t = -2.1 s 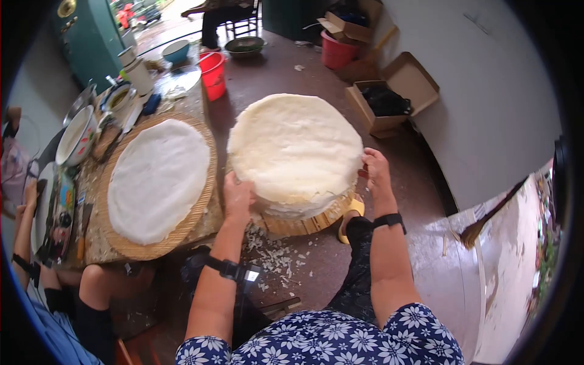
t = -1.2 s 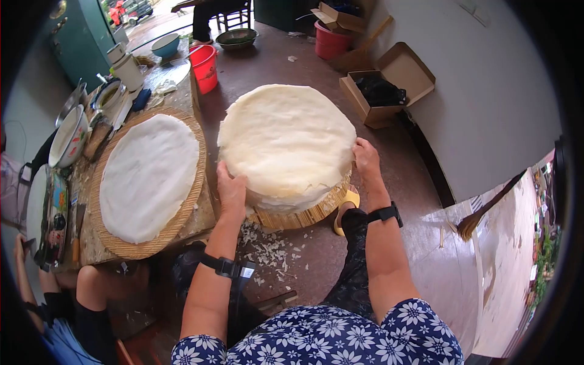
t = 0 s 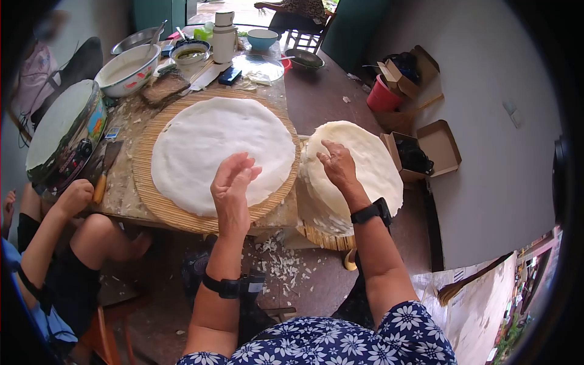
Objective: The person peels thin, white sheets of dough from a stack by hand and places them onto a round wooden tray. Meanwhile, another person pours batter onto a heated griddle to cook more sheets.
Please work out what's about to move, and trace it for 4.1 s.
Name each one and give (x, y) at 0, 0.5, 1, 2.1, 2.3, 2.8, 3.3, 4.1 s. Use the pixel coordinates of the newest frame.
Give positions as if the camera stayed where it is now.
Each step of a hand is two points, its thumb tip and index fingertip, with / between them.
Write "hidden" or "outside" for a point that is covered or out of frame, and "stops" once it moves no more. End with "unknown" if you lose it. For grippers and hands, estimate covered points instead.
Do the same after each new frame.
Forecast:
smooth white round dough sheet: (223, 153) (223, 153) (223, 153) (218, 151) (218, 152) (272, 137) (357, 172) (353, 175)
left hand: (246, 170)/(245, 154) (201, 165)/(194, 151) (154, 182)/(139, 176) (178, 179)/(172, 166) (170, 182)/(158, 172) (220, 164)/(206, 144) (329, 181)/(323, 169) (319, 180)/(311, 167)
right hand: (320, 155)/(324, 142) (315, 156)/(317, 148) (298, 150)/(293, 149) (302, 145)/(295, 150) (291, 141)/(285, 142) (349, 137)/(345, 127) (398, 204)/(398, 198) (400, 208)/(399, 213)

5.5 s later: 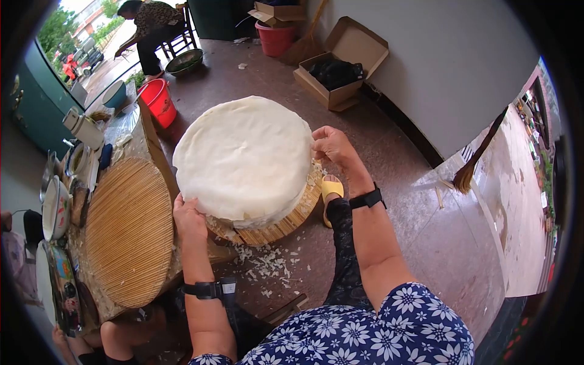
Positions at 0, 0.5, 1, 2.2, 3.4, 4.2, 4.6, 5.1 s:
left hand: (195, 198)/(187, 186) (197, 196)/(188, 186) (198, 202)/(181, 195) (231, 204)/(234, 191) (223, 253)/(221, 239) (222, 247)/(220, 235) (219, 235)/(219, 226) (225, 220)/(225, 211)
right hand: (311, 144)/(312, 139) (316, 142)/(316, 139) (316, 138)/(322, 133) (302, 145)/(310, 133) (183, 157)/(173, 148) (197, 170)/(189, 160) (249, 154)/(241, 141) (269, 147)/(263, 136)

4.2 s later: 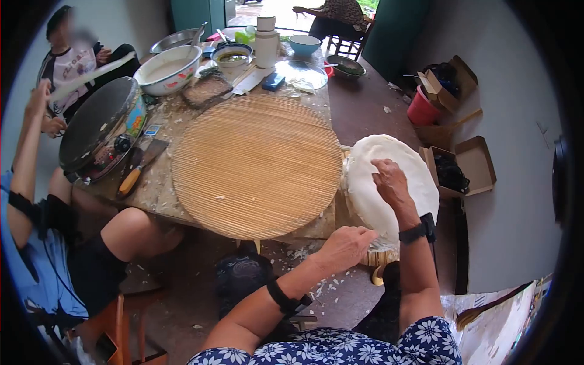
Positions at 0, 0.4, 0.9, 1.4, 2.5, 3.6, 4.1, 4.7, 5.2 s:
white dough sheet with ragged edges: hidden hidden hidden (288, 169) (277, 168) (262, 161) stops
left hand: (368, 244)/(376, 235) (374, 234)/(381, 229) (384, 227)/(391, 221) (383, 230)/(389, 225) (355, 263)/(363, 254) (350, 260)/(362, 250) (355, 260)/(366, 247) (363, 222)/(359, 199) (378, 244)/(386, 231)
right hand: (376, 174)/(375, 162) (415, 196)/(418, 184) (423, 201)/(427, 192) (422, 202)/(425, 194) (350, 172)/(352, 164) (325, 155)/(323, 145) (361, 160)/(365, 149) (437, 206)/(440, 201) (407, 213)/(413, 201)

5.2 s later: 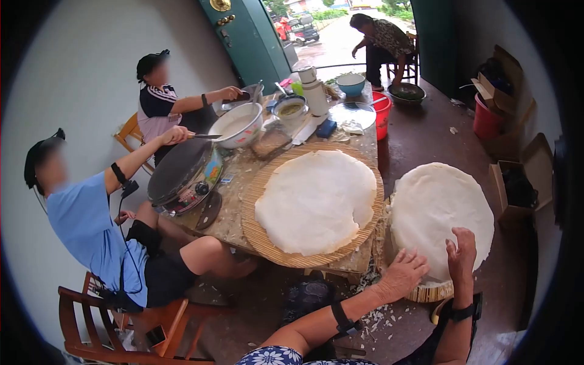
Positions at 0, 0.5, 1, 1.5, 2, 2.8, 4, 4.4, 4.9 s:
left hand: (417, 279)/(426, 265) (406, 261)/(415, 253) (400, 257)/(409, 250) (413, 252)/(419, 244) (419, 251)/(424, 246) (415, 254)/(420, 248) (416, 259)/(421, 253) (417, 261)/(422, 255) (408, 258)/(413, 251)
right hand: (451, 245)/(456, 231) (439, 245)/(442, 230) (428, 235)/(430, 220) (420, 234)/(421, 221) (425, 235)/(426, 223) (423, 234)/(423, 222) (425, 234)/(425, 222) (426, 234)/(427, 222) (420, 232)/(419, 222)

